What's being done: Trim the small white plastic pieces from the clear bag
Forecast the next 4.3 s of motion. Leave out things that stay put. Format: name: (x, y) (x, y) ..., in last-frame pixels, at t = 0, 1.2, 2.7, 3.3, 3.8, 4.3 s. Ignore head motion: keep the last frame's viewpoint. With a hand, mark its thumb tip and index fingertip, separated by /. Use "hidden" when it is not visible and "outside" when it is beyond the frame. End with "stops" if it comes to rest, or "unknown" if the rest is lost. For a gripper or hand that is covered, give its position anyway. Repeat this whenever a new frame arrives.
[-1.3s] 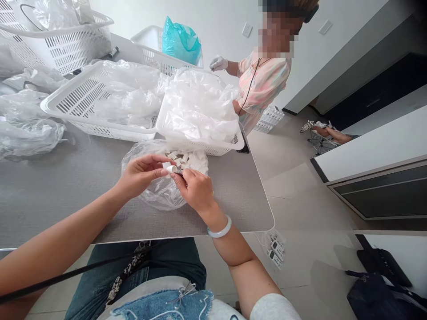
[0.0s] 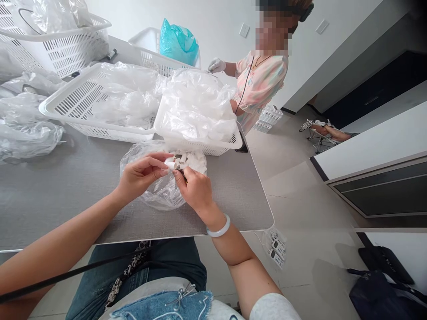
small white plastic piece: (170, 164) (168, 171) (164, 175) (168, 170) stops
left hand: (168, 171)/(166, 172) (169, 164)/(178, 168) (173, 166)/(172, 171) (169, 164)/(171, 177) (172, 174)/(177, 167) (170, 172)/(174, 163)
right hand: (171, 170)/(181, 182) (166, 176)/(180, 181) (165, 179)/(179, 184) (167, 177)/(181, 181) (171, 174)/(182, 181) (167, 176)/(181, 183)

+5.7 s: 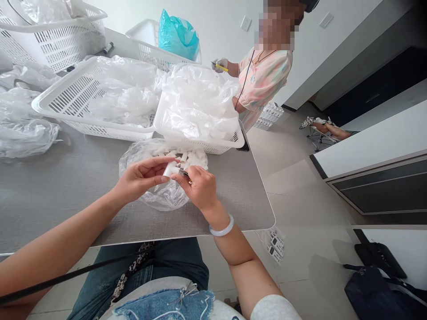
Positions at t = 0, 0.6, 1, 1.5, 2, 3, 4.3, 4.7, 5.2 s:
left hand: (172, 180)/(176, 161) (171, 174)/(175, 161) (173, 172)/(170, 173) (173, 176)/(174, 169) (170, 170)/(173, 161) (171, 172)/(176, 159) (168, 173)/(171, 166) stops

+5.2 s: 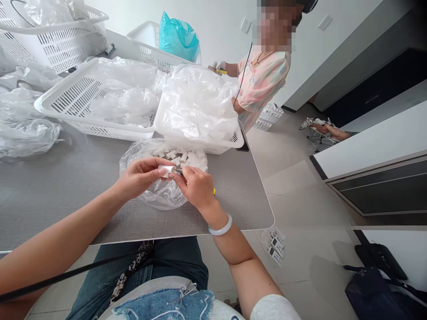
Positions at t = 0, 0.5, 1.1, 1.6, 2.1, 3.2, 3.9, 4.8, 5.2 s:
yellow utility knife: (195, 181) (195, 181) (191, 182) (194, 202) (197, 180) (196, 180) (203, 177) (202, 189) (202, 189)
small white plastic piece: (167, 171) (167, 168) (169, 170) (172, 173) (166, 167) (169, 170) (162, 167) (172, 160) (170, 163)
left hand: (167, 171)/(173, 167) (168, 171)/(174, 167) (167, 171)/(176, 171) (170, 174)/(173, 173) (165, 165)/(167, 161) (170, 164)/(171, 175) (168, 156)/(163, 175) (169, 159)/(167, 161) (170, 161)/(168, 163)
right hand: (168, 173)/(181, 181) (169, 173)/(182, 183) (169, 172)/(180, 186) (171, 170)/(182, 188) (178, 168)/(186, 178) (166, 177)/(182, 181) (177, 174)/(186, 181) (175, 153)/(169, 157) (173, 152)/(162, 154)

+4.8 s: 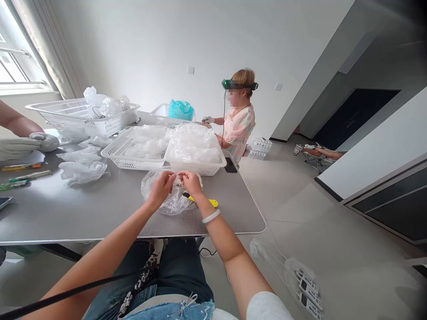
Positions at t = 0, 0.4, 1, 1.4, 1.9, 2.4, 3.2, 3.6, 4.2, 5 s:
small white plastic piece: (177, 178) (176, 179) (165, 176) (157, 148) (162, 137) (158, 144) (151, 158) (178, 173) hidden hidden
empty translucent plastic bag: (148, 147) (148, 147) (148, 147) (148, 147) (152, 146) (146, 146) (133, 150) (144, 173) (159, 204) (198, 116)
left hand: (175, 176)/(174, 178) (176, 177)/(175, 179) (157, 178)/(153, 184) (148, 145)/(147, 146) (151, 144)/(148, 142) (147, 133)/(143, 133) (125, 140)/(126, 144) unknown
right hand: (179, 173)/(175, 176) (178, 171)/(170, 175) (165, 178)/(162, 170) (156, 149)/(152, 145) (157, 134)/(159, 134) unknown

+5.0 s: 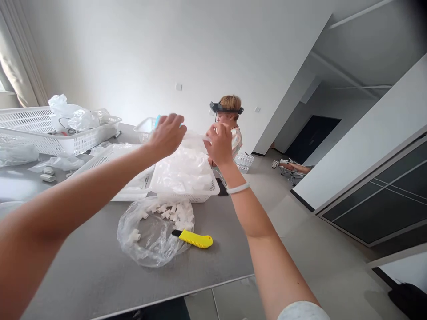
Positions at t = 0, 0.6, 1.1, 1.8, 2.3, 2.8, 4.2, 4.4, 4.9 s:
small white plastic piece: (135, 236) (135, 236) (146, 233) (158, 229) (160, 222) (153, 228) (156, 212) (153, 209) (160, 215)
empty translucent plastic bag: (193, 144) (185, 171) (185, 167) stops
left hand: (179, 140)/(187, 135) (177, 176)/(187, 166) (146, 232)/(148, 227) (146, 207)/(152, 202) (161, 226)/(163, 224) unknown
right hand: (205, 141)/(201, 140) (185, 174)/(186, 172) (164, 217)/(156, 222) (161, 226)/(157, 229) (164, 219)/(161, 221) (158, 233)/(152, 245) (158, 231)/(154, 240) (170, 216)/(165, 219) (166, 222)/(157, 220)

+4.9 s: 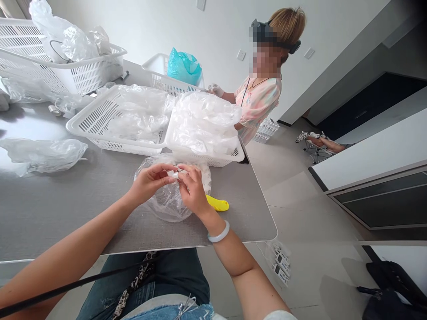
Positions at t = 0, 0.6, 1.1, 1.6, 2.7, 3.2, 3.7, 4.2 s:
yellow utility knife: (215, 204) (215, 204) (215, 204) (204, 196) (198, 187) stops
right hand: (179, 181)/(170, 178) (180, 177)/(175, 177) (185, 175)/(182, 179) (194, 199)/(191, 193) (184, 180)/(180, 183) (177, 179)/(182, 187) stops

